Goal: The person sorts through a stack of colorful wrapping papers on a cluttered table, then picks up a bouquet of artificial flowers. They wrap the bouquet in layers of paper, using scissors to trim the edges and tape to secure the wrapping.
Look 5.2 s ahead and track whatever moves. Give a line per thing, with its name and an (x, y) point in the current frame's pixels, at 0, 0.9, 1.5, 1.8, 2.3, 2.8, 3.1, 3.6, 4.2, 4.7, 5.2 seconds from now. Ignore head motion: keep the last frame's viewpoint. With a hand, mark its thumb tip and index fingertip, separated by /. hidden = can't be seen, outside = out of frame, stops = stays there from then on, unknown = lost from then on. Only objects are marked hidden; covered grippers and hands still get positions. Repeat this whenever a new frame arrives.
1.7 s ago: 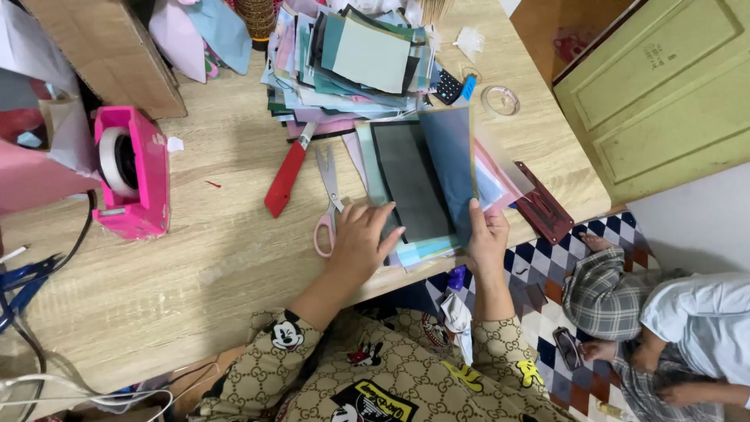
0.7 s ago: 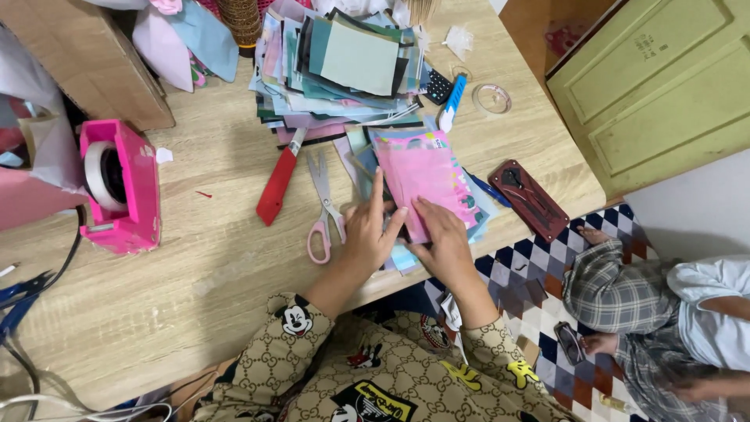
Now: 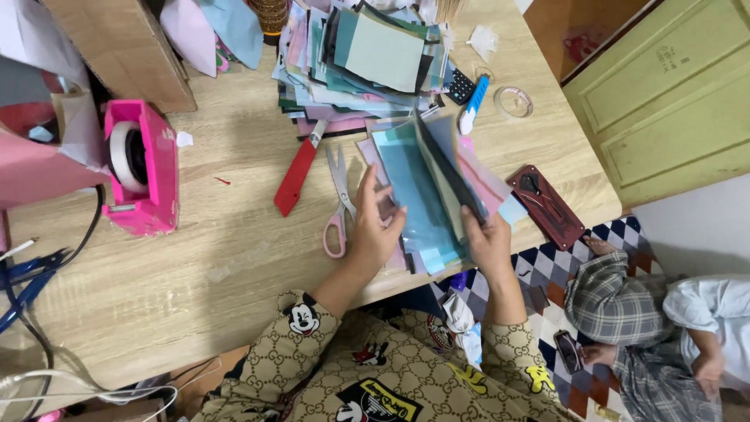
stack of wrapping sheets with pink top: (431, 193) (431, 187) (438, 184) (437, 185) (427, 189) (442, 197) (430, 197) (417, 205) (362, 157) (236, 62) (244, 78)
left hand: (402, 210)/(372, 165) (402, 198)/(366, 179) (454, 210)/(441, 192) (433, 205)/(413, 181) (413, 158)/(373, 157) (417, 117)/(395, 145) (411, 190)/(389, 171) (392, 197)/(375, 164) (337, 160)/(323, 130) (228, 99)/(234, 100) (235, 103)/(236, 105)
right hand: (459, 215)/(460, 210) (444, 220)/(449, 200) (433, 241)/(449, 215) (431, 231)/(447, 206) (434, 241)/(436, 205) (405, 270)/(422, 218) (446, 242)/(446, 224) (465, 214)/(513, 166) (452, 162)/(457, 131) (351, 102)/(363, 45) (372, 76)/(367, 49)

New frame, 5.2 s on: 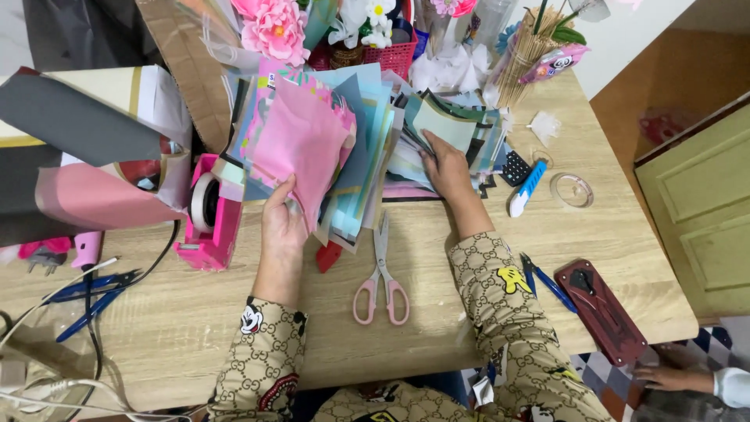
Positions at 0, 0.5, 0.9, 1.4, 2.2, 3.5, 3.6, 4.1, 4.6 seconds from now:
stack of wrapping sheets with pink top: (307, 150) (307, 150) (308, 148) (309, 147) (307, 146) (305, 168) (304, 171) (306, 181) (311, 183)
bunch of wrapping sheets with pale green top: (445, 127) (463, 104) (443, 126) (444, 119) (460, 115) (466, 111) (473, 106) (471, 108) (442, 127)
left hand: (294, 171)/(295, 171) (294, 171)/(296, 171) (295, 176)/(297, 175) (295, 175)/(296, 173) (292, 175)/(294, 173) (289, 185)/(268, 171) (290, 189)/(269, 171) (285, 193)/(270, 172) (287, 195)/(273, 174)
right hand: (423, 153)/(422, 129) (470, 135)/(462, 141) (424, 144)/(425, 132) (449, 133)/(436, 140) (466, 132)/(460, 141) (473, 134)/(475, 135) (479, 135)/(495, 123) (477, 133)/(488, 113) (410, 164)/(434, 119)

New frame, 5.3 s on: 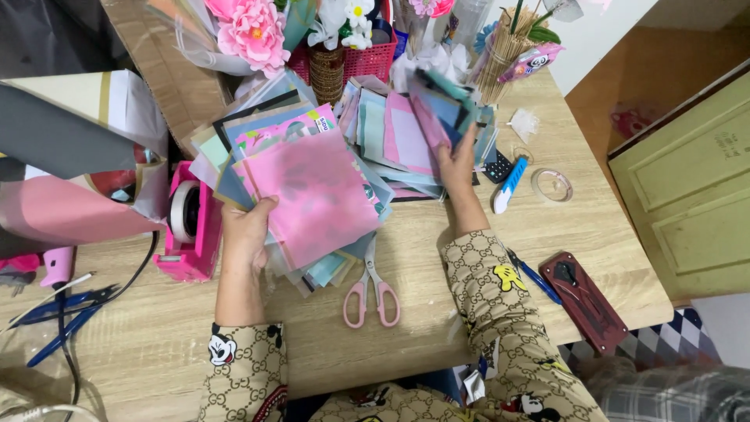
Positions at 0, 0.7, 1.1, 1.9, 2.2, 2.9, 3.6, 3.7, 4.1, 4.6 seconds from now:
stack of wrapping sheets with pink top: (300, 188) (300, 188) (301, 187) (304, 187) (311, 189) (409, 99) (239, 142) stops
bunch of wrapping sheets with pale green top: (443, 111) (442, 107) (476, 90) (425, 126) (452, 96) (540, 48) (429, 117) (426, 115) (416, 117) (415, 120)
left hand: (279, 201)/(264, 180) (278, 196)/(257, 170) (277, 195)/(258, 172) (279, 199)/(260, 174) (289, 197)/(268, 170) (406, 120)/(379, 116) (248, 181)/(224, 179) (251, 176)/(219, 175) stops
right hand: (438, 139)/(476, 113) (442, 143)/(444, 123) (477, 130)/(511, 103) (413, 160)/(411, 127) (458, 136)/(451, 124) (548, 111)/(546, 89) (428, 140)/(432, 126) (425, 138)/(432, 124) (415, 145)/(405, 156) (394, 164)/(395, 145)

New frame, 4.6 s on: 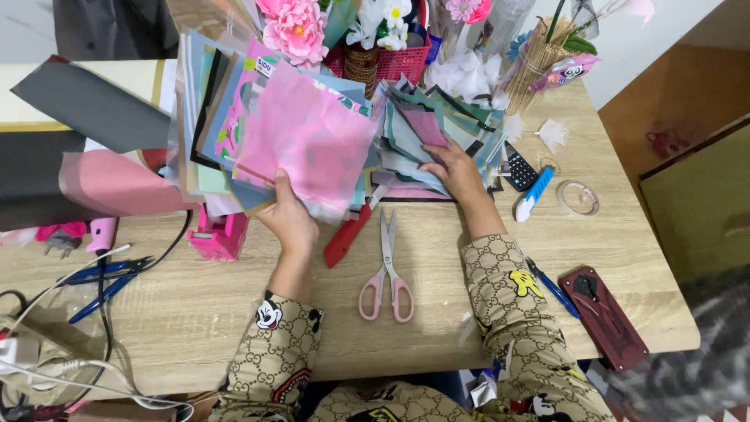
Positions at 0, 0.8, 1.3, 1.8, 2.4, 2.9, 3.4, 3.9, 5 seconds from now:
stack of wrapping sheets with pink top: (279, 131) (282, 135) (435, 120) (407, 138) hidden hidden hidden hidden hidden
bunch of wrapping sheets with pale green top: (443, 123) (474, 100) (584, 67) (446, 116) (439, 129) stops
thin roll of clear tape: (577, 197) (577, 197) (577, 197) (577, 197) (577, 197) (576, 190) (594, 171) (519, 74) (447, 120)
left hand: (279, 168)/(252, 161) (277, 171)/(248, 164) (420, 143)/(401, 131) (429, 141)/(410, 146) (376, 184)/(354, 154) (365, 176)/(364, 158) (364, 177)/(363, 158) (362, 177)/(361, 158) (356, 174)/(360, 159)
right hand: (419, 165)/(422, 146) (473, 145)/(474, 128) (580, 123)/(581, 101) (441, 145)/(431, 140) (429, 182)/(414, 174) (577, 194)/(582, 185) (595, 181)/(591, 182) (514, 101)/(510, 93) (578, 204)/(574, 195)

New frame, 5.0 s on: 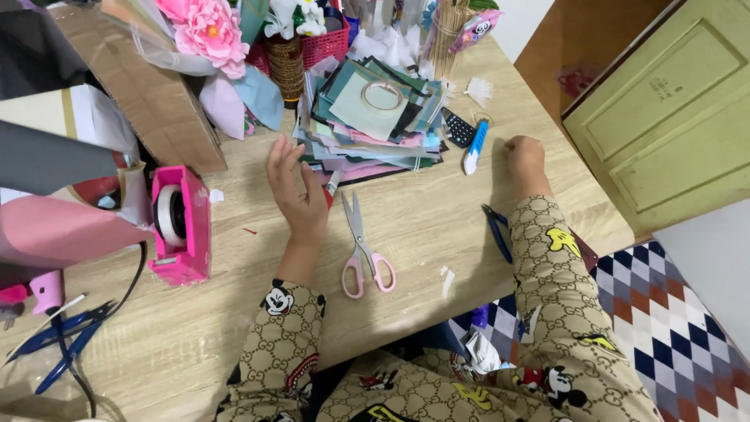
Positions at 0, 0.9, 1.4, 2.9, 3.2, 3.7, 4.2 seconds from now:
small white mesh scrap: (478, 90) (478, 90) (478, 90) (373, 158) (362, 164) (346, 115) outside
left hand: (302, 162)/(302, 145) (309, 167)/(316, 153) (311, 168)/(319, 153) (357, 167)/(355, 159) (352, 169)/(351, 163) (290, 145)/(300, 146) (248, 136)/(260, 137)
right hand: (514, 149)/(508, 142) (510, 185)/(506, 179) (515, 176)/(510, 150) (369, 178)/(363, 139) (363, 198)/(324, 157) (337, 116)/(322, 107) outside

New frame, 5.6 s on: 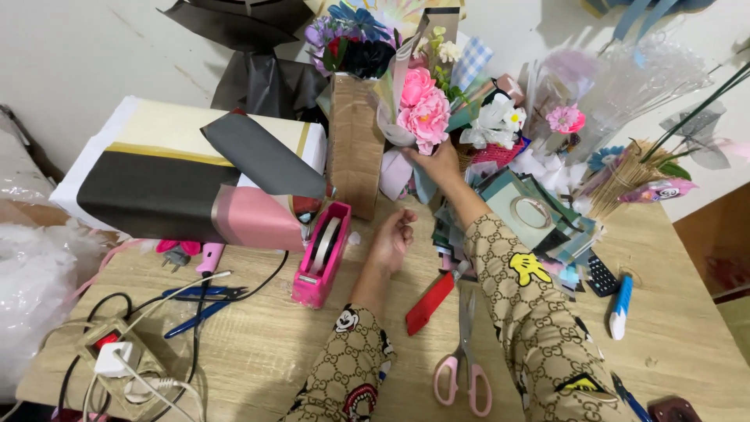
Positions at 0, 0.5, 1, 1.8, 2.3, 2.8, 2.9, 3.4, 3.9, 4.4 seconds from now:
wrapped bouquet of pink flowers: (424, 120) (433, 124) (602, 219) (436, 344) (394, 337) (401, 339) (404, 342) (414, 340) (431, 348) (416, 330)
pink-handled scissors: (463, 354) (463, 354) (463, 354) (463, 354) (489, 359) (545, 360) stops
red utility knife: (431, 301) (431, 301) (431, 301) (431, 301) (431, 301) (453, 329) (458, 335) (482, 365) (532, 378) outside
left hand: (401, 210)/(411, 213) (404, 212)/(412, 215) (416, 227)/(415, 239) (450, 391)/(443, 365) (397, 369)/(403, 351) (402, 377)/(406, 358) (405, 377)/(409, 357) (411, 380)/(412, 362) (429, 382)/(418, 350) (455, 364)/(424, 333)
right hand: (402, 148)/(435, 127) (404, 148)/(433, 122) (531, 253)/(542, 233) (495, 400)/(487, 374) (477, 413)/(475, 393) (430, 330)/(431, 305) (428, 329)/(429, 304) (478, 380)/(480, 352) (531, 378)/(542, 348) outside/(573, 410)

